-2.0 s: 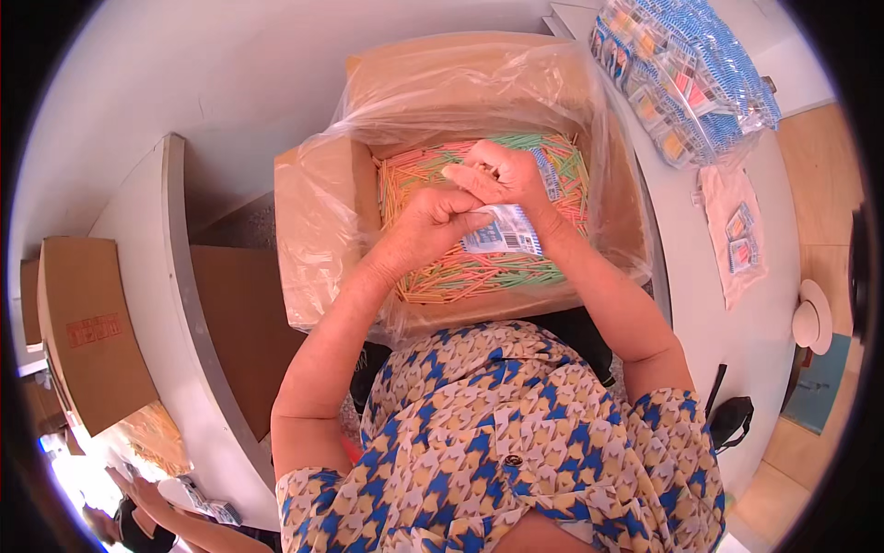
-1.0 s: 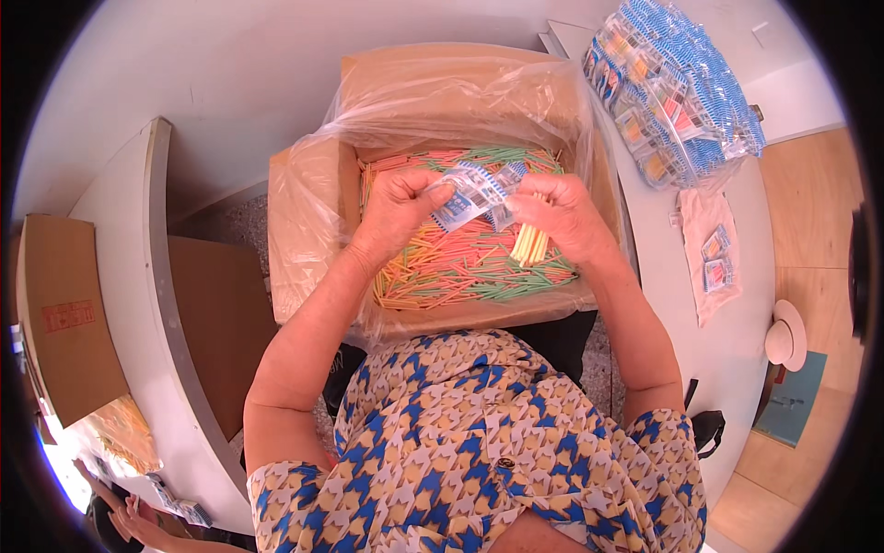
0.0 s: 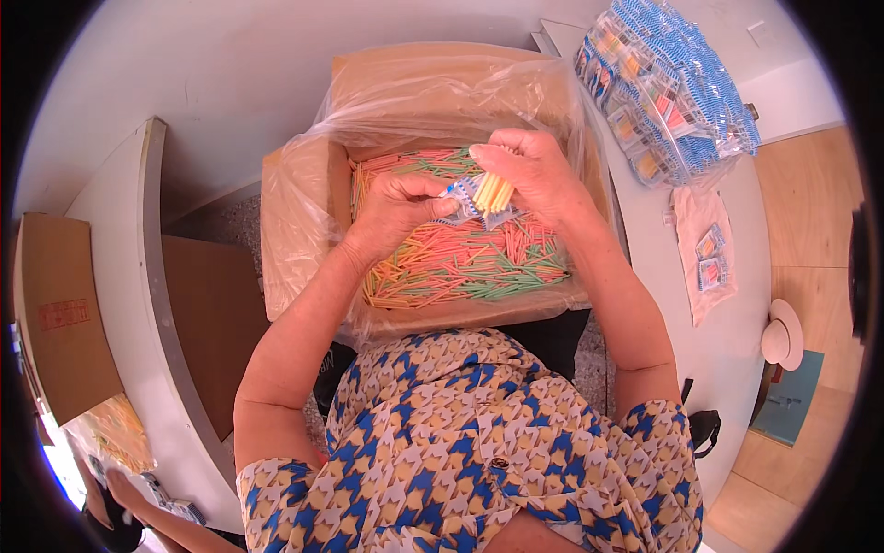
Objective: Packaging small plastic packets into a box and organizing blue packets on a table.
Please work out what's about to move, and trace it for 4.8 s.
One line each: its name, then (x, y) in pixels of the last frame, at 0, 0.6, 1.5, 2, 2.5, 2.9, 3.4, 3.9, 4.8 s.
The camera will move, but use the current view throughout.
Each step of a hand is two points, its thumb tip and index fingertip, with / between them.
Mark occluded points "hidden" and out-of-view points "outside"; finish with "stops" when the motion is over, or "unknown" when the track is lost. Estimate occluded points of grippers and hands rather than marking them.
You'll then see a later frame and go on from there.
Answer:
blue and white plastic packet: (463, 199) (459, 201) (457, 187) (714, 269) (710, 271) stops
bunch of yellow sticks: (495, 189) (494, 171) hidden hidden hidden hidden hidden hidden hidden
blue and white plastic packet: (501, 182) (501, 182) (501, 182) (501, 182) (501, 182) (570, 199) (642, 204) (747, 259) (354, 132)
left hand: (450, 204)/(457, 194) (452, 205)/(460, 195) (449, 192)/(460, 190) (473, 192)/(470, 175) (477, 198)/(469, 174) (471, 191)/(465, 173) (487, 180)/(481, 187) (485, 214)/(489, 209) (445, 204)/(448, 194)
right hand: (475, 153)/(488, 172) (471, 140)/(495, 163) (476, 205)/(479, 169) (724, 272)/(731, 263) (717, 262)/(731, 250) (671, 240)/(678, 227) (573, 218)/(586, 191) (522, 231)/(536, 176) (486, 230)/(492, 191)

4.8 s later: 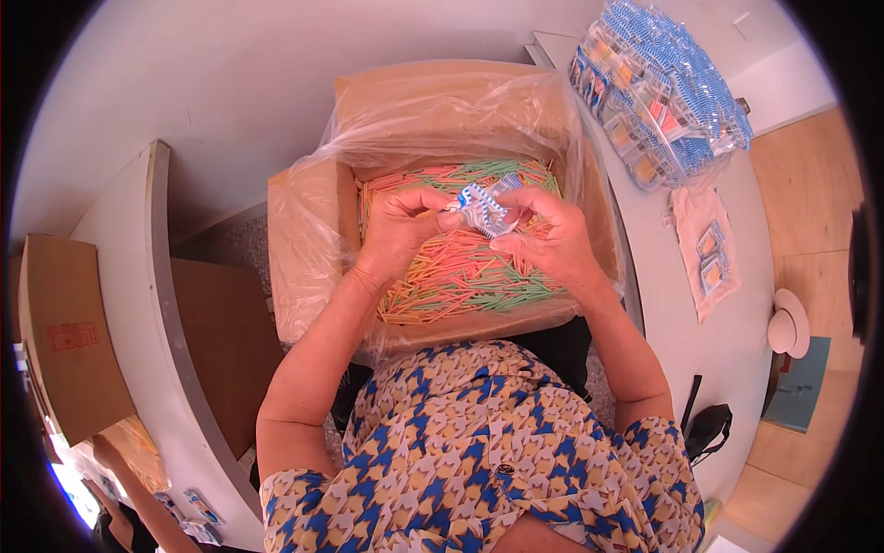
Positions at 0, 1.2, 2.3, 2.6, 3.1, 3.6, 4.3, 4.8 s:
blue and white plastic packet: (482, 210) (326, 186) (458, 274) (483, 285) (488, 246) (500, 235) (493, 239) (616, 240)
bunch of yellow sticks: hidden hidden (425, 225) (450, 230) (496, 239) (545, 250) (492, 254) (617, 247)
left hand: (454, 220)/(457, 210) (313, 213)/(314, 203) (435, 263)/(437, 260) (463, 276)/(467, 272) (468, 259)/(472, 248) (474, 254)/(478, 241) (477, 249)/(485, 242) (532, 246)/(539, 235)
right hand: (495, 243)/(499, 206) (396, 266)/(396, 262) (450, 233)/(448, 215) (459, 239)/(463, 227) (502, 234)/(512, 240) (521, 202)/(536, 224) (512, 231)/(518, 209) (625, 241)/(638, 218)

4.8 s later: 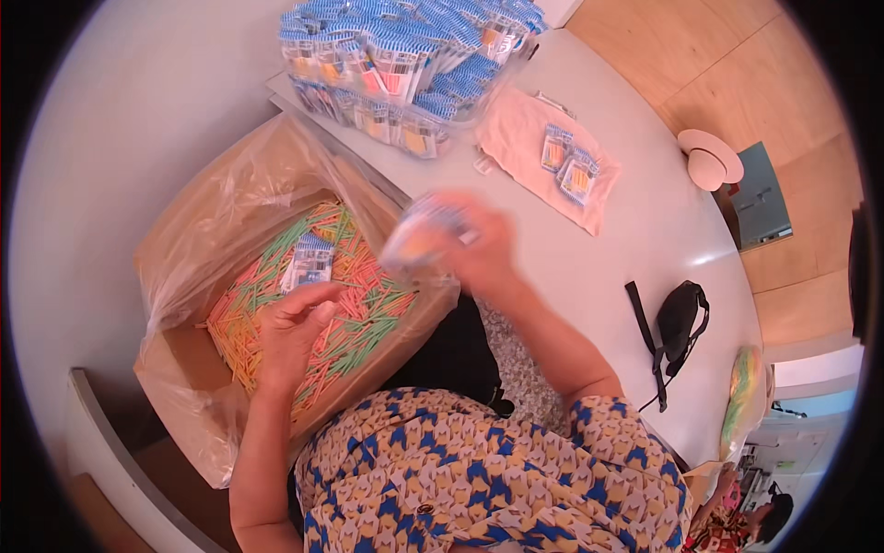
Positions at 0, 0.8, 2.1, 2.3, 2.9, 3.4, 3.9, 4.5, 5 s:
blue and white plastic packet: (423, 235) (578, 170) (582, 179) stops
blue and white plastic packet: (311, 263) (325, 263) (293, 270) (250, 270) (245, 271) (321, 358) (320, 338) (323, 311) (326, 313)
bunch of pink sticks: hidden hidden hidden hidden hidden (308, 321) (294, 305) (372, 296) (346, 285)
left hand: (332, 304)/(335, 287) (312, 274)/(293, 266) (277, 280)/(278, 278) (240, 288)/(240, 285) (228, 290)/(229, 286) (301, 358)/(302, 354) (300, 340)/(303, 333) (311, 319)/(310, 311) (319, 318)/(323, 314)
right hand: (423, 234)/(426, 200) (563, 163)/(574, 139) (281, 259)/(295, 252) (272, 275)/(280, 276) (326, 335)/(329, 332) (323, 336)/(319, 332) (290, 322)/(290, 311) (343, 292)/(362, 293) (314, 272)/(337, 278)

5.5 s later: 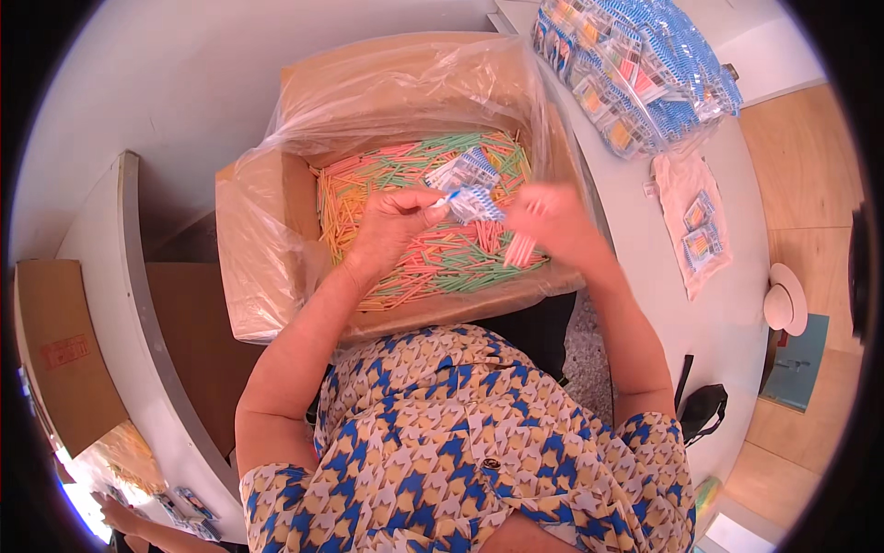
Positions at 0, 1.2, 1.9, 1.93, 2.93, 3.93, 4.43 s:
blue and white plastic packet: (472, 206) (471, 208) (467, 211) (466, 213) (473, 206) (602, 215) (700, 245)
bunch of pink sticks: (524, 241) (514, 184) (507, 261) (506, 262) (509, 204) (587, 219) (699, 248)
blue and white plastic packet: (466, 170) (466, 170) (466, 170) (466, 170) (466, 170) (466, 170) (476, 185)
left hand: (443, 211)/(448, 202) (445, 212)/(455, 198) (450, 213)/(456, 215) (450, 215)/(456, 216) (450, 221)/(458, 210) (426, 233)/(431, 213) (460, 191)/(449, 164)
right hand: (502, 217)/(518, 229) (495, 151)/(509, 167) (491, 257)/(506, 255) (491, 260)/(506, 258) (489, 174)/(500, 189) (617, 215)/(621, 197) (714, 236)/(724, 220)

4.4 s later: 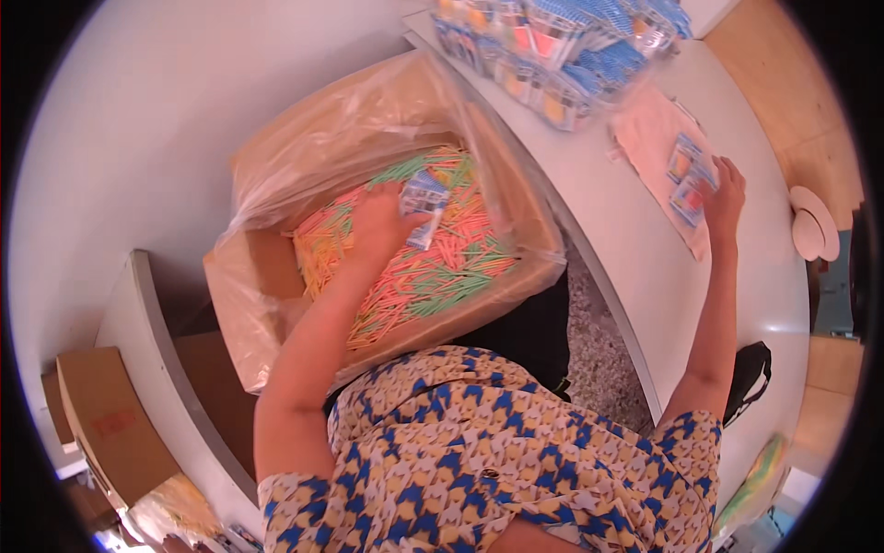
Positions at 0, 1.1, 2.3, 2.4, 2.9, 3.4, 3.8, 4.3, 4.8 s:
blue and white plastic packet: (423, 207) (417, 207) (404, 186) (402, 191) (407, 212) (400, 225) (397, 238) (398, 224) (389, 216)
left hand: (417, 216)/(399, 193) (408, 208)/(417, 210) (394, 197)/(405, 198) (393, 203)/(403, 202) (392, 224)/(398, 222) (389, 231)/(395, 227) (386, 230)/(393, 230) (385, 234)/(390, 230) (384, 227)/(387, 217)
right hand: (707, 183)/(713, 161) (434, 204)/(451, 202) (421, 186)/(429, 192) (418, 187)/(428, 195) (405, 217)/(407, 200) (404, 230)/(403, 220) (401, 221)/(409, 214) (407, 220)/(413, 206) (409, 221)/(405, 186)

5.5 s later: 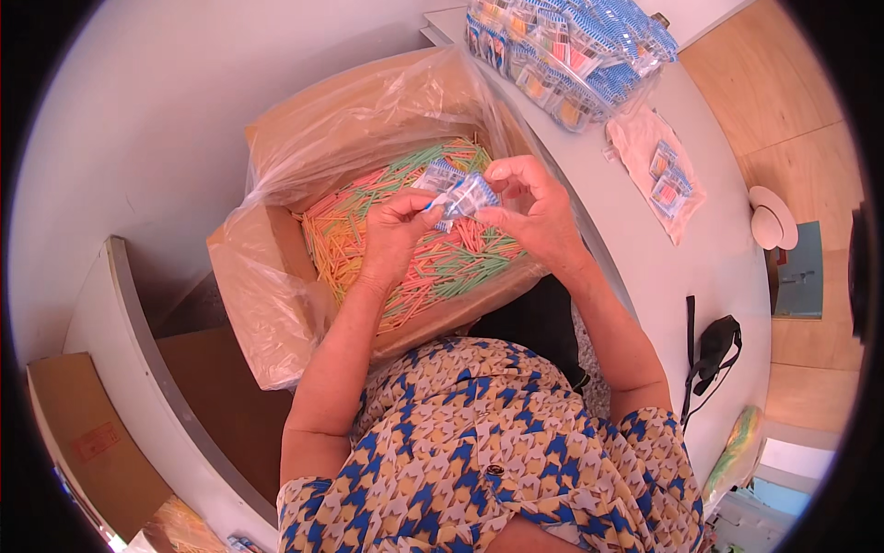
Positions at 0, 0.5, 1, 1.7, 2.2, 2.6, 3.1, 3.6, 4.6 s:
blue and white plastic packet: (466, 198) (465, 197) (469, 205) (359, 185) (287, 174) (282, 183) (290, 176) (349, 183) (367, 191)
bunch of yellow sticks: hidden hidden hidden hidden hidden hidden hidden (420, 137) (375, 165)
left hand: (438, 213)/(442, 204) (441, 212)/(443, 200) (453, 222)/(458, 214) (343, 209)/(343, 200) (285, 200)/(283, 185) (281, 210)/(277, 195) (288, 202)/(287, 188) (334, 207)/(331, 197) (356, 203)/(363, 196)
right hand: (482, 213)/(493, 183) (483, 220)/(499, 191) (479, 222)/(464, 205) (414, 240)/(413, 238) (347, 211)/(347, 210) (304, 214)/(292, 206) (323, 213)/(328, 211) (410, 135)/(407, 144) (383, 169)/(367, 151)

